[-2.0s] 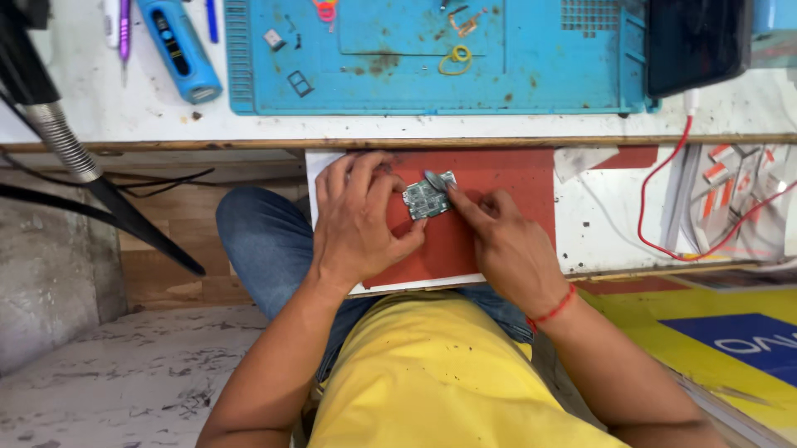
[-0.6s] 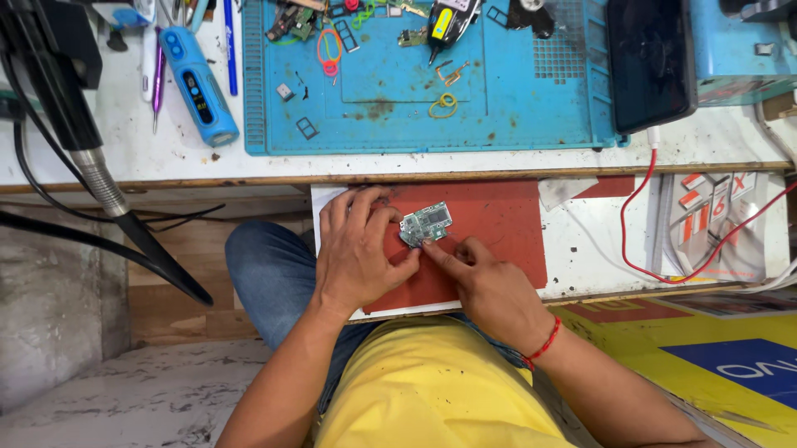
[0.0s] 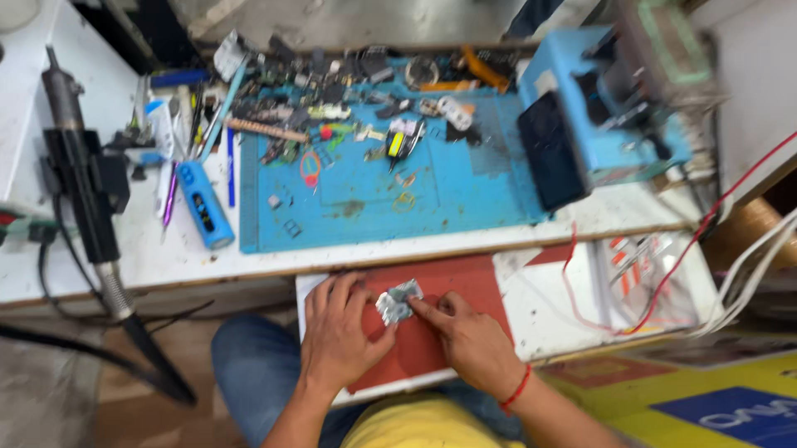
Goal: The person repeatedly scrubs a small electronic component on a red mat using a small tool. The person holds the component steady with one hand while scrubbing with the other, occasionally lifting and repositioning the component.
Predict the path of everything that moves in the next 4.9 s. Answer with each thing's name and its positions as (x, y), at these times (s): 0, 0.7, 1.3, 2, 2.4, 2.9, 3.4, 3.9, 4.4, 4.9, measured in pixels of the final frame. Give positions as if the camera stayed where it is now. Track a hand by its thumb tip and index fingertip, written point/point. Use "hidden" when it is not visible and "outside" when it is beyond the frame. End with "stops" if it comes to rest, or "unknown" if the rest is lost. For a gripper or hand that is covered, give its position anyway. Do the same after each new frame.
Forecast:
small scrubbing brush: (401, 295) (404, 302) (406, 290) (411, 280) (397, 305) (405, 301) (400, 291) (399, 290) (401, 286) (403, 279)
right hand: (447, 332)/(415, 301) (441, 329)/(409, 300) (447, 327)/(421, 297) (450, 318)/(423, 284) (447, 334)/(409, 301) (446, 334)/(414, 299) (446, 327)/(413, 296) (441, 323)/(412, 294) (443, 319)/(411, 291) (445, 318)/(416, 287)

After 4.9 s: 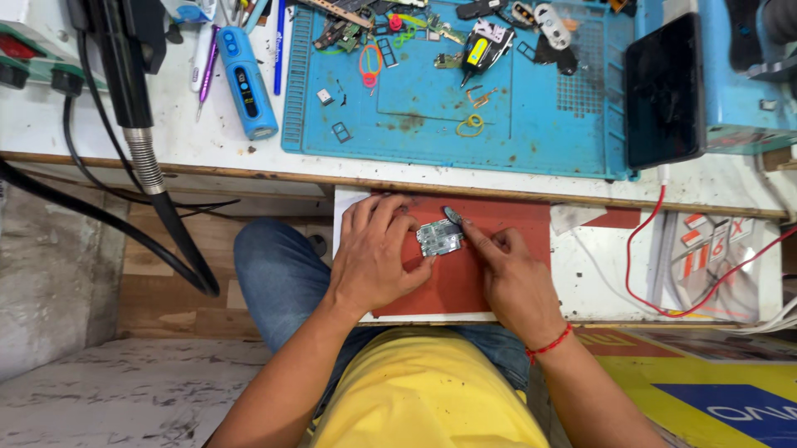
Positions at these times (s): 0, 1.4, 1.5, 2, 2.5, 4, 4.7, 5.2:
small scrubbing brush: (453, 217) (440, 239) (452, 216) (452, 226) (449, 234) (438, 237) stops
right hand: (490, 267)/(466, 227) (485, 283)/(455, 243) (492, 268)/(464, 225) (490, 274)/(466, 235) (492, 276)/(462, 238) (482, 273)/(452, 238) (487, 278)/(454, 241) (484, 283)/(450, 246)

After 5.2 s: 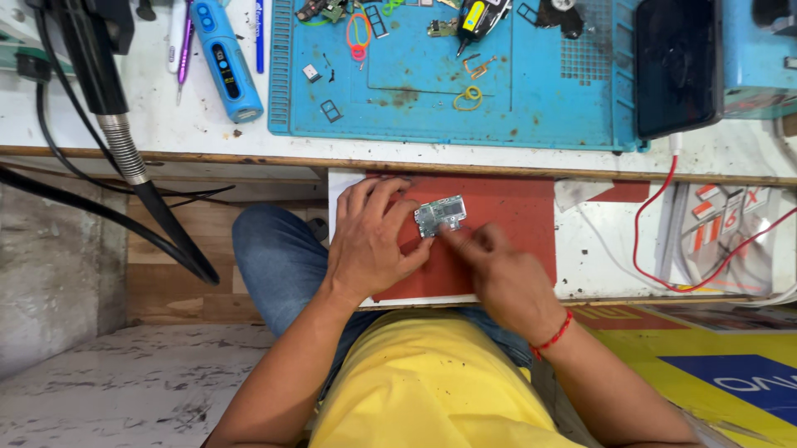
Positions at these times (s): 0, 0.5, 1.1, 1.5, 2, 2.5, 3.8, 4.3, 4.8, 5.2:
small scrubbing brush: (433, 221) (438, 210) (448, 198) (432, 224) (437, 226) (439, 217) (441, 210) (436, 217) (437, 218) (435, 226)
right hand: (483, 262)/(447, 225) (482, 253)/(448, 218) (489, 241)/(463, 208) (482, 260)/(446, 226) (487, 269)/(454, 231) (484, 259)/(453, 222) (482, 255)/(454, 217) (476, 258)/(448, 222) (483, 261)/(451, 223) (486, 263)/(451, 225)

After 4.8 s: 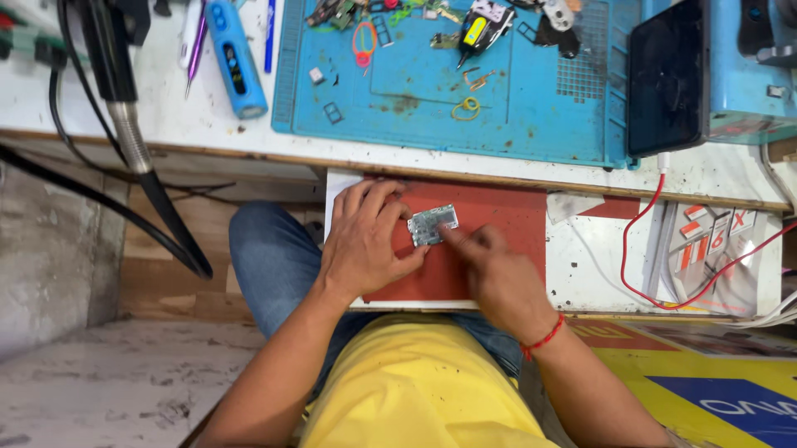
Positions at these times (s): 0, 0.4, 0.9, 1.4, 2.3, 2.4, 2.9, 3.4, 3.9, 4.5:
small scrubbing brush: (432, 225) (430, 233) (436, 222) (445, 211) (427, 227) (441, 205) (441, 210) (443, 206) (443, 206) (429, 223)
right hand: (476, 269)/(446, 231) (479, 271)/(445, 233) (477, 261)/(451, 222) (480, 258)/(459, 221) (469, 265)/(439, 228) (475, 252)/(455, 216) (479, 253)/(455, 217) (481, 255)/(455, 216) (480, 249)/(458, 215) (475, 263)/(444, 226)

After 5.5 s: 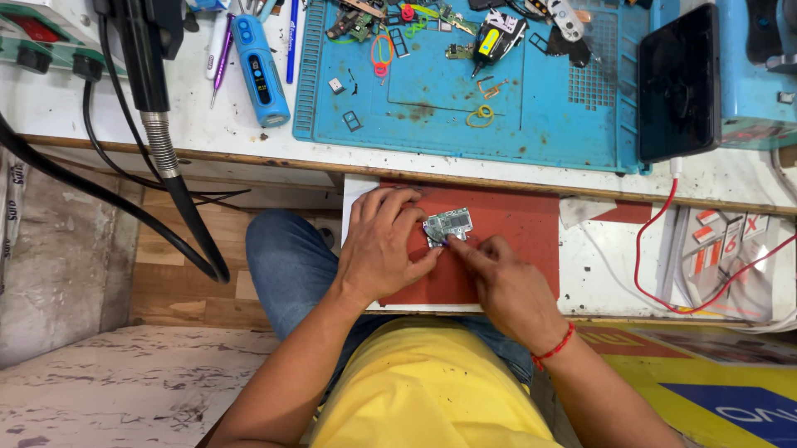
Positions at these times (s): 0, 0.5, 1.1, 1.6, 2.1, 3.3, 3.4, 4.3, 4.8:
small scrubbing brush: (438, 233) (443, 233) (457, 223) (445, 229) (437, 237) (456, 210) (442, 223) (445, 217) (450, 215)
left hand: (434, 254)/(419, 218) (433, 253)/(420, 217) (434, 253)/(419, 219) (435, 252)/(421, 217) (436, 252)/(423, 216) (436, 253)/(423, 218) (436, 252)/(423, 218) (581, 427)/(570, 326) outside/(594, 372)
right hand: (479, 268)/(451, 235) (484, 270)/(456, 236) (494, 264)/(471, 229) (494, 273)/(461, 235) (486, 275)/(453, 240) (493, 257)/(469, 219) (485, 263)/(456, 227) (480, 257)/(461, 225) (486, 254)/(461, 222)

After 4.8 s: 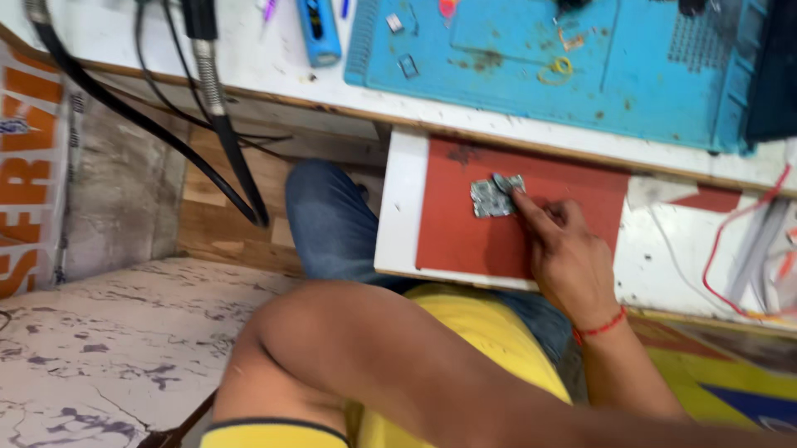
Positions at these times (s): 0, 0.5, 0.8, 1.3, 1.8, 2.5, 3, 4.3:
small scrubbing brush: (504, 184) (511, 192) (490, 215) (494, 217) (492, 211) (494, 204) (499, 200) (500, 208)
left hand: outside/(662, 372) (496, 236)/(487, 191) (486, 230)/(480, 190) (485, 228)/(478, 188) (487, 228)/(480, 190) (486, 227)/(478, 189) (486, 233)/(477, 187) (491, 229)/(483, 185)
right hand: (539, 231)/(516, 193) (553, 244)/(526, 198) (533, 264)/(504, 221) (533, 261)/(505, 218) (529, 256)/(504, 216) (535, 257)/(509, 213) (537, 255)/(519, 214) (542, 258)/(518, 209)

